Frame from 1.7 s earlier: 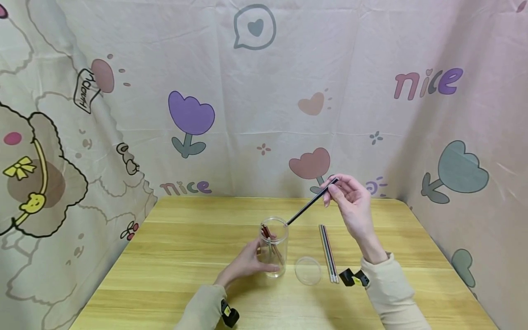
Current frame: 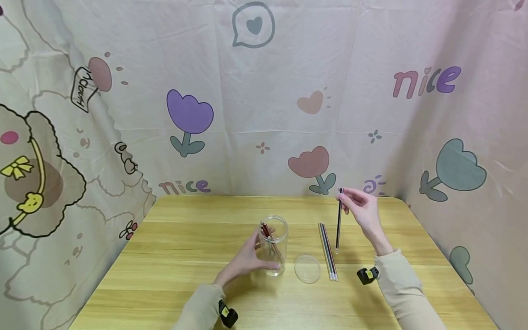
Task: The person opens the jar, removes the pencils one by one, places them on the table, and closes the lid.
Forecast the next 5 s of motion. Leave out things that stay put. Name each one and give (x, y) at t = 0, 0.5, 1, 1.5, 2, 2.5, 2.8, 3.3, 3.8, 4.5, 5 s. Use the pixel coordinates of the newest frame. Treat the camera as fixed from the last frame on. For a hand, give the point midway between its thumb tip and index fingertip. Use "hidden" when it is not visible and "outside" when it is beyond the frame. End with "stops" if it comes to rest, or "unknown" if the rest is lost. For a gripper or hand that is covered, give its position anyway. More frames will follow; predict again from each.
black pencil: (339, 220) (346, 234) (343, 247) (340, 249) (337, 249) stops
right hand: (338, 194) (341, 207) (336, 220) (331, 224) (329, 225) (326, 226) (326, 227) (325, 230) stops

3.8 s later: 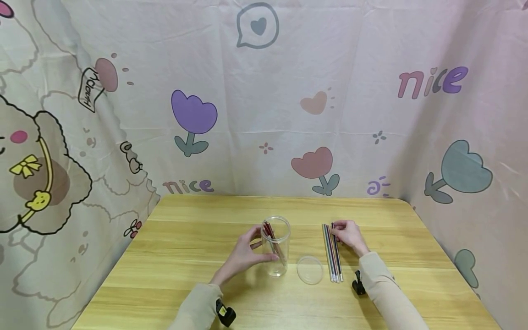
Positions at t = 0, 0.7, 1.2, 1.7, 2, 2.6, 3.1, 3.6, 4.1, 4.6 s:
right hand: (328, 231) (328, 231) (331, 234) (330, 234) (330, 234) (328, 223) (324, 215) (313, 211) (303, 211) (289, 217)

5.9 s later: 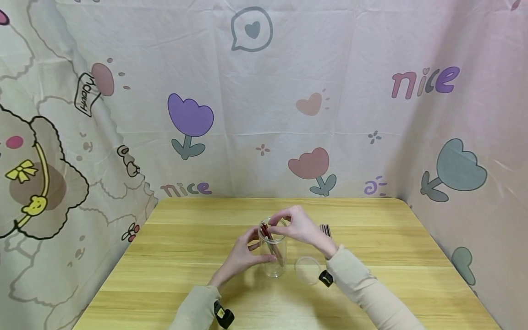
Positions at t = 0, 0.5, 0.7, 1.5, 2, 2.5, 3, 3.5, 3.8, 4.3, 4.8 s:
red pencil: (274, 244) (274, 244) (274, 244) (273, 243) (275, 238) (277, 231) (283, 224) (291, 213) (298, 205) (310, 200) (320, 204)
right hand: (261, 231) (260, 232) (260, 232) (266, 228) (273, 220) (281, 211) (290, 200) (299, 192) (306, 187) (317, 179) (322, 178)

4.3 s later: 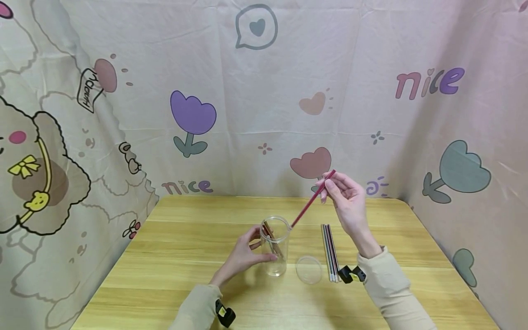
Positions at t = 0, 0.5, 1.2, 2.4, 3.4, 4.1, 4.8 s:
red pencil: (313, 200) (323, 204) (332, 212) (338, 224) (340, 234) (341, 241) (340, 245)
right hand: (321, 179) (325, 178) (327, 185) (330, 197) (331, 210) (332, 217) (332, 222)

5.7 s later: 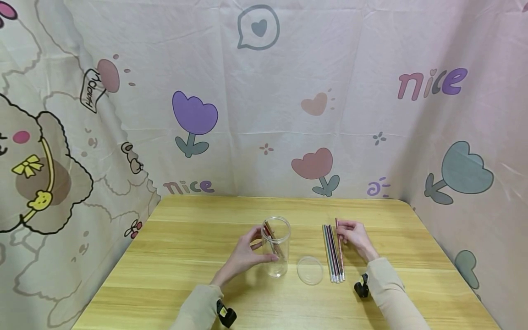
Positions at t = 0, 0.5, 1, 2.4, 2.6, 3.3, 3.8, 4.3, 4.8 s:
right hand: (333, 229) (333, 231) (332, 233) (331, 234) (332, 233) (330, 226) (318, 218) (298, 219) (284, 223)

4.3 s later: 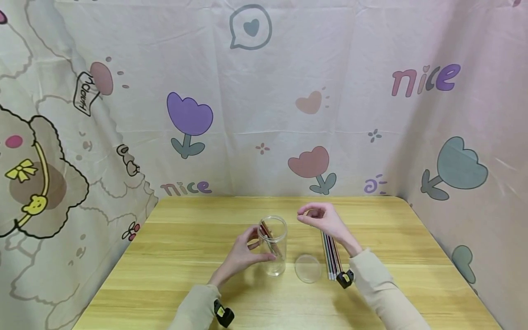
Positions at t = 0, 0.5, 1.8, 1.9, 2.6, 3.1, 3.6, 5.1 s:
yellow pencil: (271, 240) (271, 240) (271, 240) (271, 240) (271, 240) (271, 240) (270, 239) (277, 220)
right hand: (294, 218) (280, 222) (263, 226) (262, 226) (258, 226) (258, 227) (258, 227) (282, 198)

